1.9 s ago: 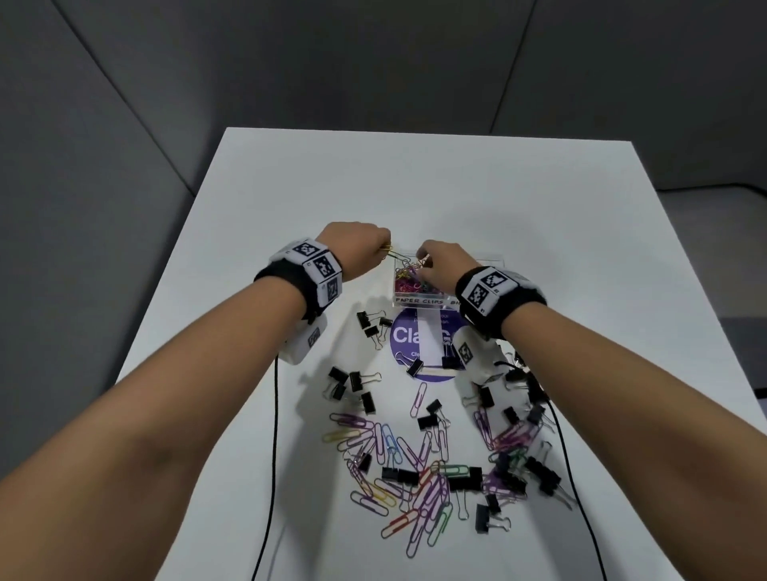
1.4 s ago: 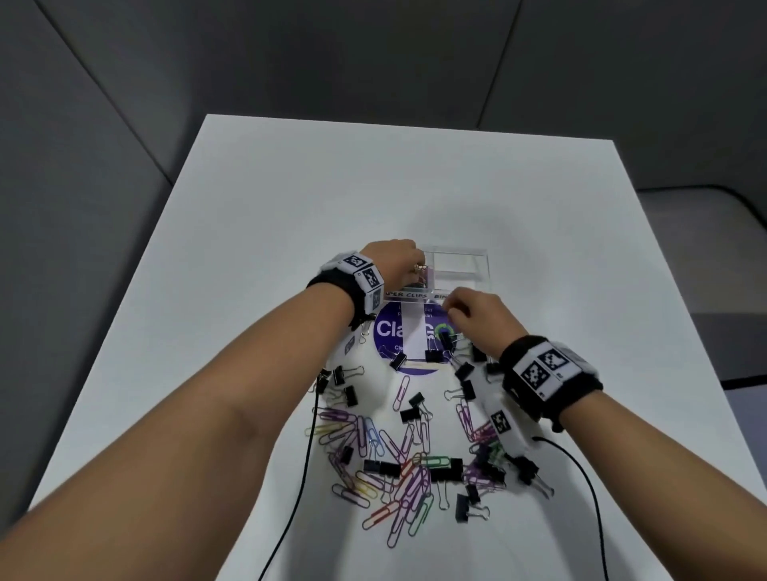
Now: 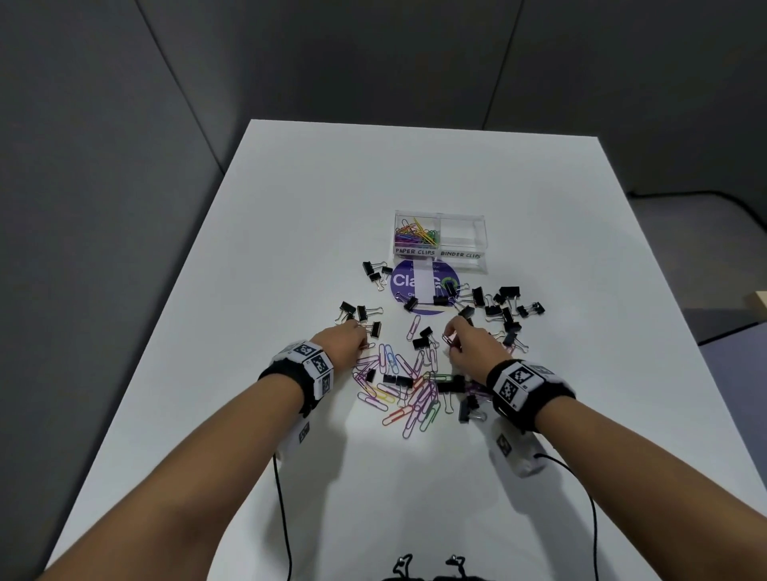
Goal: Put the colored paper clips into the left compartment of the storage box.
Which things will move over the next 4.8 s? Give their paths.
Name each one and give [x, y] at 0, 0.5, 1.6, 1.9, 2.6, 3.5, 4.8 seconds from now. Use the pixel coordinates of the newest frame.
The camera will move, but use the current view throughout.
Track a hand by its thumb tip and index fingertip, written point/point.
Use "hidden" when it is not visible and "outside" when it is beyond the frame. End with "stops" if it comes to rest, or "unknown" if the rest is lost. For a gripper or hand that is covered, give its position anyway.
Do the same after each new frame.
bunch of colored paper clips: hidden hidden hidden hidden [382, 340] [391, 349] [366, 389]
left hand: [355, 344]/[358, 341] [361, 344]/[360, 346] [381, 358]/[374, 359] [368, 334]/[362, 333] [384, 337]/[379, 330] [389, 345]/[381, 340] [368, 390]/[360, 377]
right hand: [452, 345]/[449, 337] [420, 340]/[439, 337] [405, 359]/[410, 356] [426, 325]/[424, 319] [423, 330]/[418, 326] [427, 322]/[430, 329] [460, 364]/[454, 355]

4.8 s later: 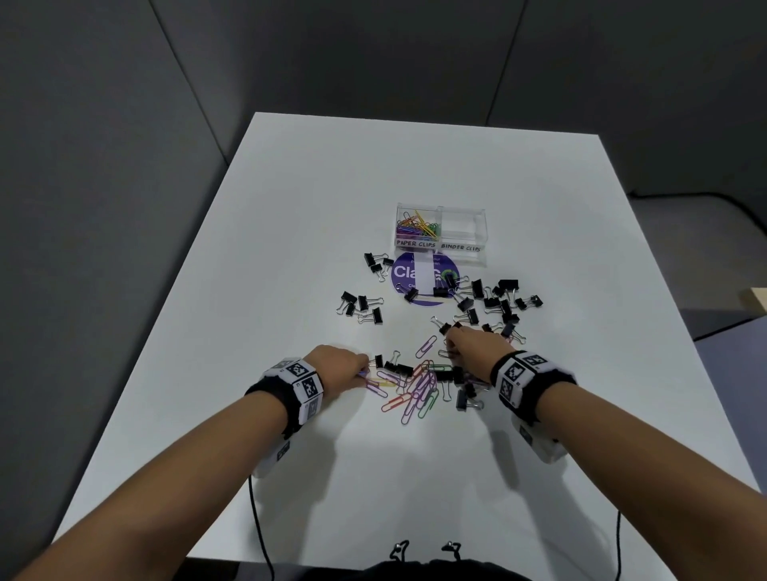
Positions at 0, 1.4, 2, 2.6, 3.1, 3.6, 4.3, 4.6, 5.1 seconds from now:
bunch of colored paper clips: [366, 376] [425, 225] [416, 224] [416, 224] [416, 224] [416, 224] hidden hidden hidden
left hand: [368, 376]/[360, 365] [421, 224]/[427, 217] [397, 366]/[388, 354] [391, 356]/[393, 352] [412, 405]/[390, 381] [395, 363]/[396, 364] [398, 332]/[421, 330] [403, 334]/[417, 335] [440, 362]/[427, 345]
right hand: [459, 353]/[453, 345] [454, 335]/[441, 327] [452, 338]/[446, 332] [445, 331]/[443, 324] [432, 348]/[429, 346] [453, 347]/[445, 346] [422, 214]/[416, 208] [446, 238]/[437, 231] [498, 344]/[482, 335]

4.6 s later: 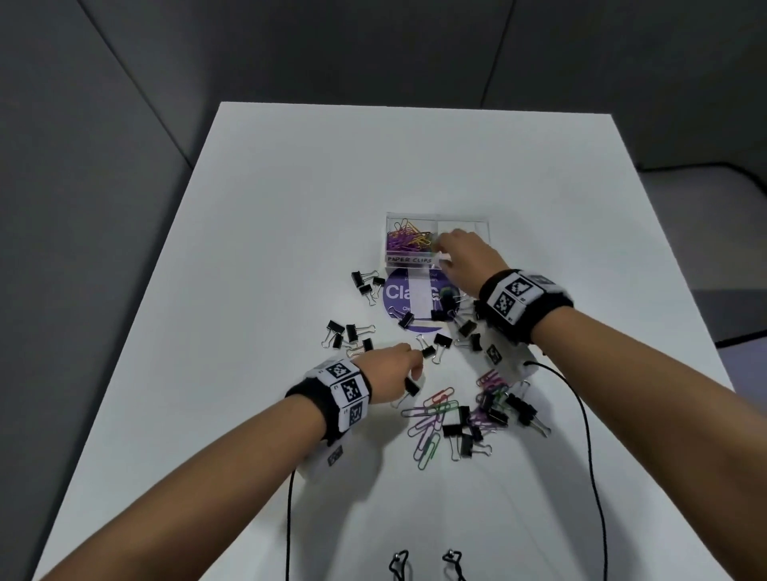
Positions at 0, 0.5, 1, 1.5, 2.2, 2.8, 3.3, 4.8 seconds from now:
bunch of colored paper clips: hidden [439, 394] [424, 389] [406, 379] hidden hidden [408, 397] [428, 237]
left hand: [399, 371]/[414, 369] [441, 402]/[426, 379] [406, 382]/[407, 373] [389, 373]/[395, 361] [409, 357]/[379, 389] [393, 376]/[394, 368] [407, 393]/[399, 382] [422, 235]/[430, 225]
right hand: [445, 256]/[434, 246] [506, 377]/[487, 364] [491, 377]/[482, 368] [480, 373]/[477, 366] [479, 361]/[487, 364] [468, 378]/[471, 374] [473, 373]/[472, 367] [466, 300]/[460, 296]

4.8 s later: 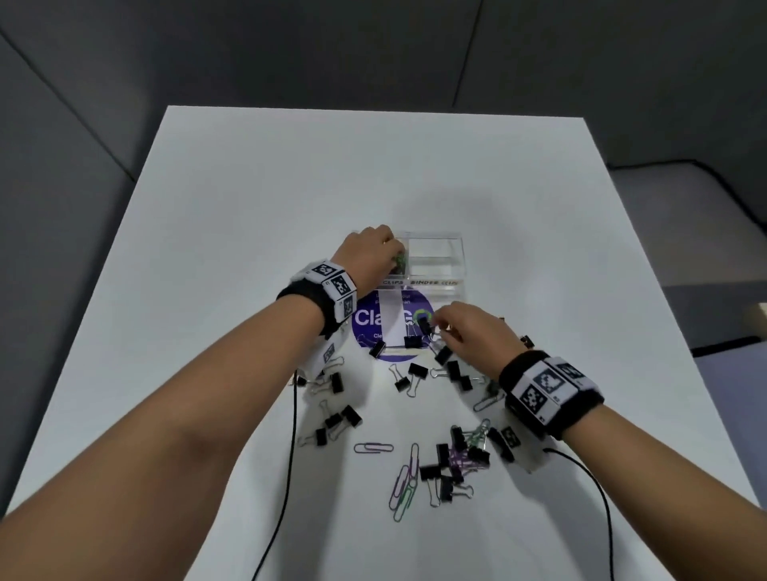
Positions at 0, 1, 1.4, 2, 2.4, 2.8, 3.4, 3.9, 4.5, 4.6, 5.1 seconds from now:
bunch of purple paper clips: hidden [415, 422] [405, 395] [405, 395] [405, 395] [405, 395] [405, 395] [405, 391] [434, 352] hidden hidden
left hand: [391, 256]/[399, 244] [366, 449]/[372, 436] [387, 464]/[373, 461] [372, 440]/[374, 427] [373, 439]/[375, 427] [381, 438]/[373, 429] [374, 398]/[357, 405] [388, 414]/[377, 394] [382, 391]/[372, 381] [380, 392]/[375, 383] [446, 386]/[416, 400]
right hand: [440, 327]/[433, 321] [435, 428]/[437, 412] [436, 407]/[448, 404] [444, 405]/[455, 405] [439, 409]/[456, 416] [451, 387]/[457, 392] [451, 381]/[450, 398] [411, 389]/[412, 385] [441, 381]/[444, 375] [474, 383]/[470, 372] [526, 393]/[549, 408]

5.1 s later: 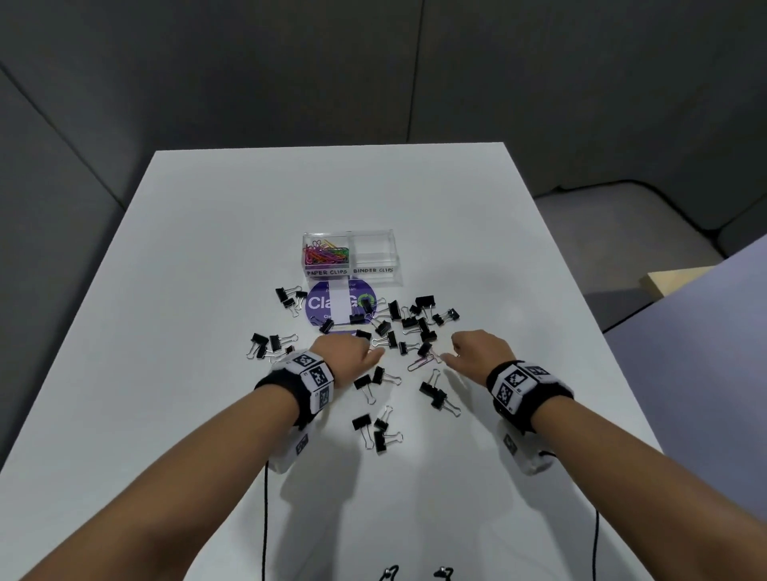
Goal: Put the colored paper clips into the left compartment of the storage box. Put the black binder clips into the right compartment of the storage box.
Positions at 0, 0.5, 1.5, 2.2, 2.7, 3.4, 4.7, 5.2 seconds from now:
pink paper clip: [421, 363] [429, 362] [270, 267] hidden hidden hidden hidden hidden
left hand: [379, 345]/[355, 359] [424, 360]/[414, 355] [252, 266]/[262, 271] [333, 241]/[332, 243] [273, 291]/[279, 266] [296, 359]/[282, 331] [309, 391]/[306, 377] [292, 383]/[311, 369]
right hand: [449, 349]/[465, 357] [460, 345]/[457, 351] [343, 239]/[333, 234] [371, 272]/[363, 270] [425, 325]/[419, 301] [420, 382]/[427, 334] [414, 384]/[416, 376] [399, 361]/[403, 360]

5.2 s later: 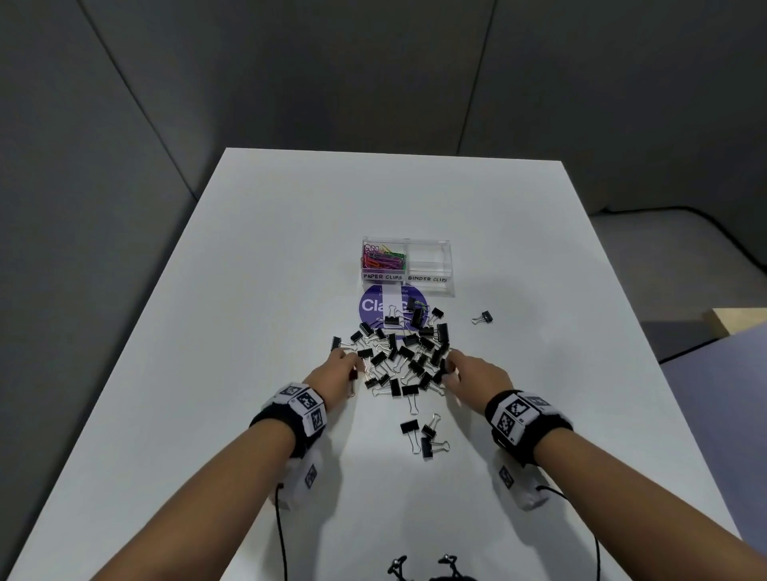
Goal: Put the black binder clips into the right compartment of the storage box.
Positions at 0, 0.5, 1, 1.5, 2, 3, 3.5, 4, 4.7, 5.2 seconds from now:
bunch of black binder clips: hidden [439, 366] [443, 366] [447, 369] [435, 239] [422, 263] stops
black binder clip: [354, 374] [351, 374] [362, 370] [361, 369] [395, 259] [411, 267] stops
left hand: [343, 380]/[360, 369] [362, 376]/[347, 357] [365, 373]/[355, 366] [365, 370]/[360, 368] [391, 256]/[396, 258] [404, 305]/[427, 299] [395, 318]/[408, 301] [405, 310]/[408, 303] [407, 331]/[409, 309] [406, 320]/[407, 311]
right hand: [449, 370]/[451, 370] [442, 372]/[442, 356] [438, 374]/[444, 361] [449, 374]/[447, 362] [437, 242]/[434, 239] [482, 324]/[478, 322] [467, 306]/[466, 313] [444, 323]/[443, 322] [439, 329]/[434, 315] [439, 315]/[436, 317]

